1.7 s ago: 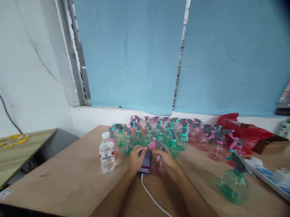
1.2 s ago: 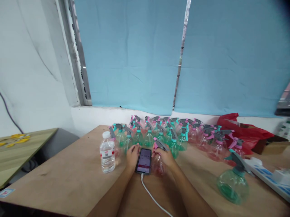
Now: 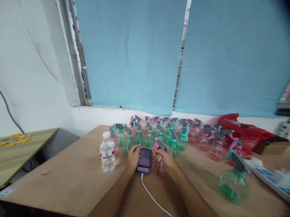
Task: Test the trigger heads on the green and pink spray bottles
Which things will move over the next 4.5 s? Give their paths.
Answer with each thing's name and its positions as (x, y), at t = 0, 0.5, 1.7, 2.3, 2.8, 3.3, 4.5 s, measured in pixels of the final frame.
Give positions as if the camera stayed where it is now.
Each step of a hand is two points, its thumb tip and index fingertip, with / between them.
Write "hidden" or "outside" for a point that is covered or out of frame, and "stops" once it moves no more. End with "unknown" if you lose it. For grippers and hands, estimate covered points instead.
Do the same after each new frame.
pink spray bottle with grey trigger head: (159, 161) (160, 161) (195, 146) (191, 147) stops
left hand: (141, 143)/(142, 150) (142, 143)/(143, 150) (143, 145)/(144, 151) (143, 145)/(145, 151) (144, 146)/(146, 152) (151, 150)/(151, 158) (150, 152)/(149, 161)
right hand: (155, 149)/(155, 148) (156, 149)/(155, 149) (192, 140)/(193, 140) (187, 142)/(201, 141) (189, 142)/(203, 139) (154, 119)/(154, 116) (147, 119)/(150, 121)

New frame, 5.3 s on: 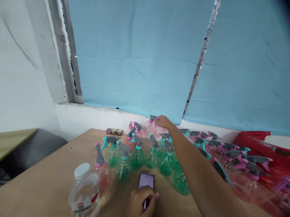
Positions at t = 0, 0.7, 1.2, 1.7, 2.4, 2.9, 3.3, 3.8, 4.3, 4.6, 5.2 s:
pink spray bottle with grey trigger head: (159, 130) (172, 145) outside (174, 213) (179, 208) outside outside outside outside outside outside
pink spray bottle with grey trigger head: (150, 127) (152, 138) (145, 193) (122, 196) outside stops
left hand: (158, 194)/(155, 209) (143, 190)/(135, 175) (149, 188)/(142, 165) (129, 196)/(125, 175) outside/(130, 215) outside/(179, 183) outside/(193, 216) (177, 208)/(177, 195) (160, 198)/(161, 187) (159, 198)/(160, 191) (159, 197)/(159, 196)
right hand: (155, 120)/(157, 124) (173, 121)/(180, 132) (161, 175)/(177, 196) unknown

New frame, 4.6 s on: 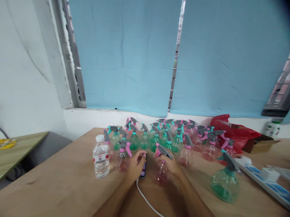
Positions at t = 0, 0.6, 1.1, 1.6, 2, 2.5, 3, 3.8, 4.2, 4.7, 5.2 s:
pink spray bottle with grey trigger head: (162, 168) (162, 170) (161, 170) (161, 172) (163, 172) (162, 172) (161, 156) (172, 153) stops
pink spray bottle with grey trigger head: (123, 159) (123, 159) (123, 159) (123, 159) (123, 159) (123, 159) (123, 159) (123, 159) (123, 159) (126, 156) (152, 174)
left hand: (146, 155)/(147, 154) (146, 155)/(147, 156) (146, 155)/(147, 157) (146, 156)/(148, 157) (148, 156)/(148, 158) (148, 158)/(149, 160) (150, 161)/(151, 162) (137, 168)/(132, 159) (134, 164)/(123, 149) (131, 161)/(123, 151) (144, 179)/(152, 162)
right hand: (159, 158)/(156, 156) (160, 159)/(158, 158) (159, 160)/(156, 157) (158, 163)/(153, 158) (160, 162)/(157, 161) (160, 161)/(157, 160) (156, 153)/(160, 145) (170, 150)/(180, 143) (155, 163)/(155, 157) (154, 163)/(152, 155) (157, 154)/(148, 151)

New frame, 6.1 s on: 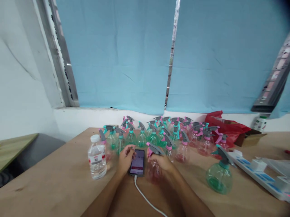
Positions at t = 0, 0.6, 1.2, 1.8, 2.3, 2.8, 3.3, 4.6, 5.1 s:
pink spray bottle with grey trigger head: (151, 167) (151, 163) (152, 163) (152, 163) (151, 163) (153, 163) (149, 161) (119, 152) (119, 154)
left hand: (135, 148)/(135, 148) (138, 152)/(138, 152) (139, 154)/(139, 154) (139, 154)/(139, 155) (138, 155)/(140, 155) (141, 157)/(142, 156) (153, 178)/(147, 150) (127, 152)/(117, 149) (135, 157)/(132, 156)

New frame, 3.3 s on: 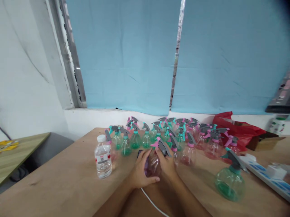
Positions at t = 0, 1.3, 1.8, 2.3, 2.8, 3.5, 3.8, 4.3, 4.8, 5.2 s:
pink spray bottle with grey trigger head: (174, 151) (174, 151) (173, 155) (164, 161) (158, 167) (157, 165) (162, 165) stops
pink spray bottle with grey trigger head: (154, 162) (124, 151) stops
left hand: (158, 179)/(152, 150) (131, 152)/(122, 149) (140, 157)/(137, 156) (144, 160)/(142, 154) (144, 156)/(143, 150) (136, 150)/(139, 149) (139, 150)/(140, 151) (139, 150)/(139, 150) (141, 152)/(141, 152) (146, 156)/(147, 160)
right hand: (157, 148)/(156, 144) (176, 142)/(183, 139) (172, 143)/(176, 138) (162, 150)/(160, 148) (154, 155)/(153, 156) (153, 154)/(151, 150) (155, 153)/(156, 152) (157, 151)/(155, 146) (157, 155)/(156, 152) (157, 154)/(156, 152)

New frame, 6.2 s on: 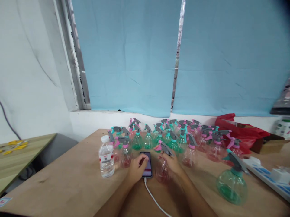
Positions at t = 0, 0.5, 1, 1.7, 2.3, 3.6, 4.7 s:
pink spray bottle with grey trigger head: (163, 166) (162, 166) (162, 163) (158, 160) (150, 139) (150, 127) hidden
left hand: (148, 158)/(148, 163) (148, 159)/(149, 164) (150, 161)/(151, 161) (159, 178)/(155, 152) (150, 160)/(141, 143) (151, 163)/(147, 148) (148, 159)/(145, 147)
right hand: (160, 153)/(160, 152) (159, 156)/(158, 154) (159, 150)/(158, 147) (162, 150)/(163, 145) (159, 130)/(158, 129) (148, 125)/(149, 126) (145, 130)/(144, 128)

